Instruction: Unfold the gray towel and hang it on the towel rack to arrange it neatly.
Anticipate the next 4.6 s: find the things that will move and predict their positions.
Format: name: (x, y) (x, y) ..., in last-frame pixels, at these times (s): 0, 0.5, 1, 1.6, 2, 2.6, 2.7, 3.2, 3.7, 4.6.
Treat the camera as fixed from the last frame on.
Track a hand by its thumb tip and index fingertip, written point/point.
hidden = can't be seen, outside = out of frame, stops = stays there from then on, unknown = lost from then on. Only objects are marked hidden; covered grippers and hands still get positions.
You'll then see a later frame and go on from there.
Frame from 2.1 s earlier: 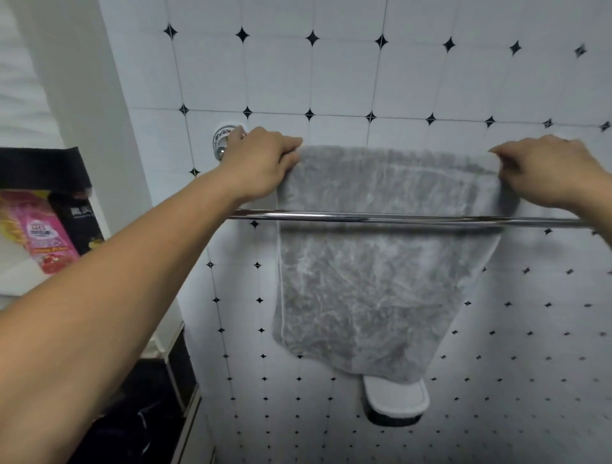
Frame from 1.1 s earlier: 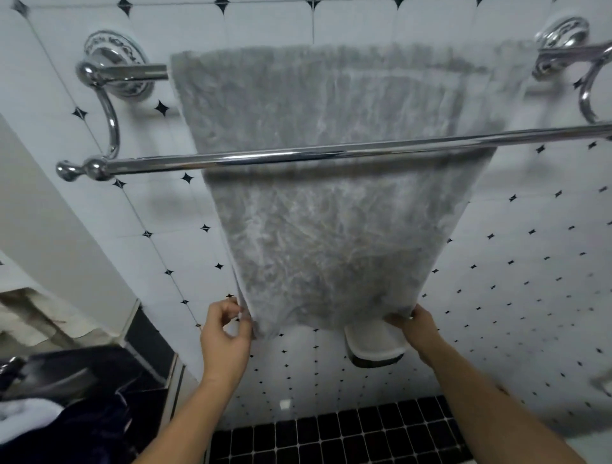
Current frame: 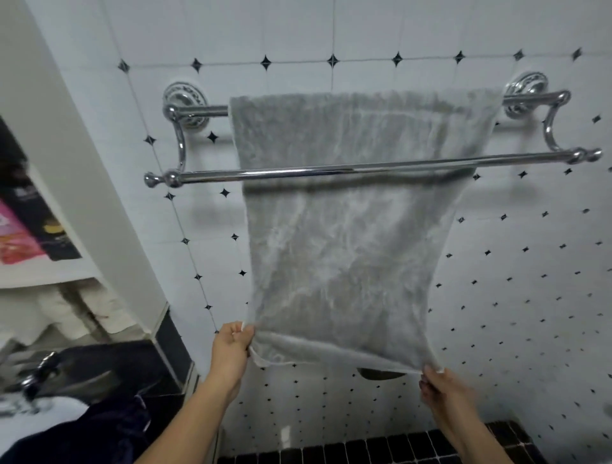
gray towel: (349, 234) (348, 228) (326, 235) (322, 234) (339, 229) (337, 223) (336, 223) (338, 216) (355, 217) (353, 218)
left hand: (249, 328)/(249, 335) (250, 328)/(249, 328) (247, 330)/(243, 332) (250, 340)/(247, 343) (255, 337)/(257, 338) (255, 296)/(258, 289) (245, 254)/(248, 243) (218, 110)/(209, 102) (241, 117)/(219, 109) (242, 116)/(228, 111)
right hand: (423, 373)/(431, 383) (376, 353)/(384, 360) (228, 112)/(211, 100) (232, 78)/(236, 72) (260, 92)/(263, 97) (277, 92)/(275, 88) (301, 84)/(296, 79) (464, 131)/(478, 142) (474, 87)/(503, 76) (479, 119)/(507, 101)

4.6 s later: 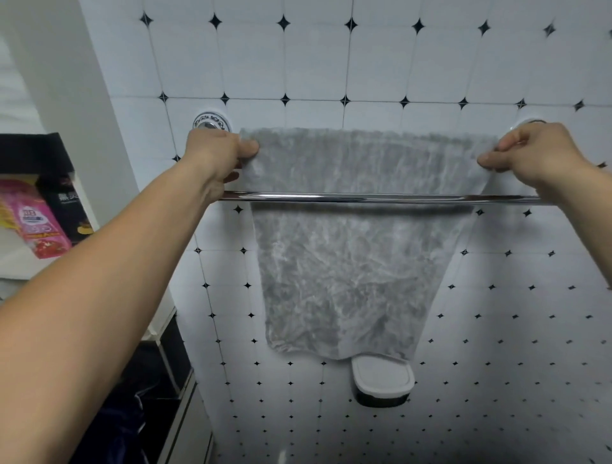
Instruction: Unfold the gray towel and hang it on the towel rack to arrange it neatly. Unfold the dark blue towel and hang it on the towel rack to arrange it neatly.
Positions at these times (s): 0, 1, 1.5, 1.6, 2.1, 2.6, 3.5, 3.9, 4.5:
gray towel: (354, 244) (363, 255) stops
dark blue towel: (115, 426) (115, 426) (115, 426) (115, 426) outside outside outside outside outside
left hand: (260, 146)/(247, 142) (191, 174)/(191, 154) (105, 311)/(106, 293) (58, 368)/(69, 354) outside (75, 454)/(82, 433) (457, 309)/(452, 313) (429, 276)/(455, 275) (468, 380)/(494, 293)
right hand: (479, 162)/(504, 148) (344, 172)/(351, 169) (206, 268)/(216, 265) (153, 323)/(162, 322) outside outside/(76, 462) (490, 316)/(482, 318) (538, 410)/(542, 402) (496, 324)/(493, 322)

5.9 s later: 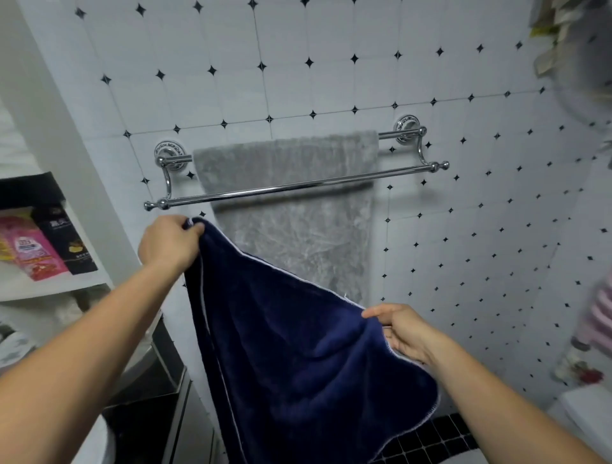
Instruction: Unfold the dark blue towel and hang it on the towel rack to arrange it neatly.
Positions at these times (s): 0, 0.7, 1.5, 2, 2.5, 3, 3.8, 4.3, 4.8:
dark blue towel: (301, 359) (313, 368) (298, 380) (251, 381) (260, 393) (301, 376) (284, 391) (234, 374) (249, 373)
left hand: (199, 226)/(190, 241) (261, 306)/(276, 289) (276, 302)/(258, 314) (236, 260)/(237, 265) (245, 272)/(249, 272) (258, 291)/(262, 283) (260, 285)/(255, 287) (187, 245)/(181, 249) (156, 263)/(151, 269)
right hand: (384, 326)/(365, 320) (294, 250)/(302, 254) (314, 261)/(332, 270) (313, 370)/(301, 357) (237, 295)/(244, 265) (258, 274)/(265, 249) (288, 294)/(300, 295) (323, 393)/(345, 387) (361, 305)/(351, 297)

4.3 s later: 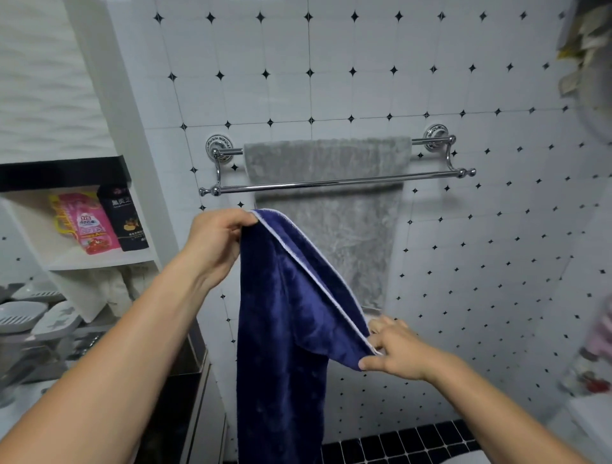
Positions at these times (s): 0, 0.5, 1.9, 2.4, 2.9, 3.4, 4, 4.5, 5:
dark blue towel: (287, 340) (297, 342) (297, 353) (310, 338) (319, 341) (309, 351) (308, 348) (294, 368) (300, 340)
left hand: (255, 224)/(257, 224) (217, 240)/(214, 245) (238, 267)/(240, 269) (228, 247)/(235, 241) (233, 263)/(238, 266) (242, 264)/(238, 271) (234, 263)/(233, 260) (223, 271)/(217, 276) (224, 263)/(223, 261)
right hand: (358, 367)/(378, 363) (396, 291)/(387, 283) (391, 254)/(393, 260) (387, 254)/(382, 256) (404, 243)/(406, 248) (378, 296)/(375, 294) (392, 254)/(391, 258) (381, 286)/(380, 289) (387, 257)/(390, 260)

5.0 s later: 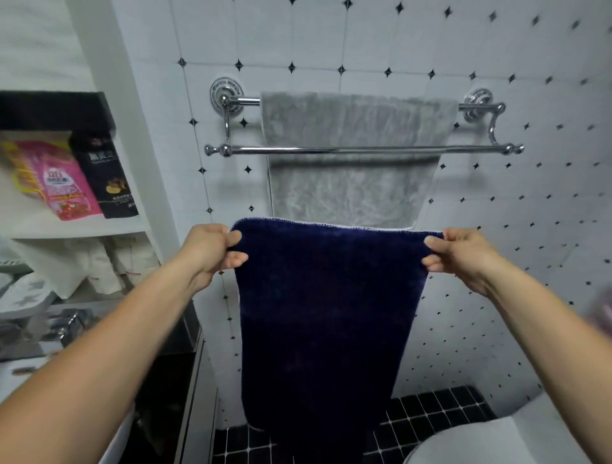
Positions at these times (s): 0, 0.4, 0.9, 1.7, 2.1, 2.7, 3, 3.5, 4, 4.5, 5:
dark blue towel: (325, 330) (338, 277) (362, 218) (356, 209) (355, 212) (347, 233) (351, 234) (349, 221) (359, 199) (355, 208) (350, 214)
left hand: (235, 238)/(233, 236) (263, 195)/(257, 195) (274, 160)/(274, 147) (286, 128)/(259, 133) (278, 152)/(274, 148) (273, 176)/(271, 182) (275, 209)/(276, 204) (276, 167)/(279, 166) (276, 144)/(280, 131) (293, 144)/(283, 140) (290, 147)/(265, 159)
right hand: (426, 240)/(431, 244) (437, 197)/(445, 194) (443, 157)/(445, 141) (431, 139)/(438, 138) (434, 149)/(440, 143) (420, 171)/(417, 176) (415, 195)/(412, 183) (428, 162)/(427, 158) (477, 113)/(440, 126) (430, 144)/(438, 136) (432, 137)/(431, 156)

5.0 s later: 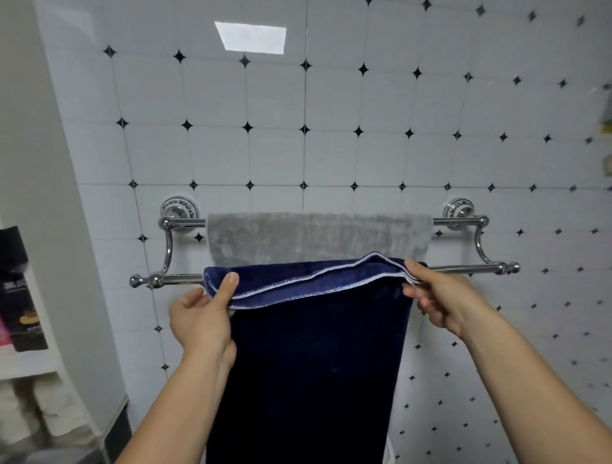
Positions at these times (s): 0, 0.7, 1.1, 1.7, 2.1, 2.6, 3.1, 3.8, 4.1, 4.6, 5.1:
dark blue towel: (308, 359) (313, 376) (319, 373) (323, 377) (315, 384) (317, 380) (321, 385) (319, 377) (313, 384) (308, 378) (290, 376)
left hand: (235, 275)/(212, 284) (211, 373)/(213, 377) outside outside (216, 319)/(186, 318) (228, 294)/(217, 289) (212, 373)/(205, 372) (217, 268)/(213, 281) (196, 262)/(195, 276) (183, 268)/(176, 284) (173, 268)/(167, 283)
right hand: (404, 260)/(407, 280) (412, 387)/(424, 422) (413, 453)/outside outside (402, 302)/(402, 297) (406, 299)/(403, 296) (419, 382)/(412, 374) (407, 282)/(397, 274) (417, 284)/(403, 278) (422, 287)/(414, 287) (427, 271)/(431, 272)

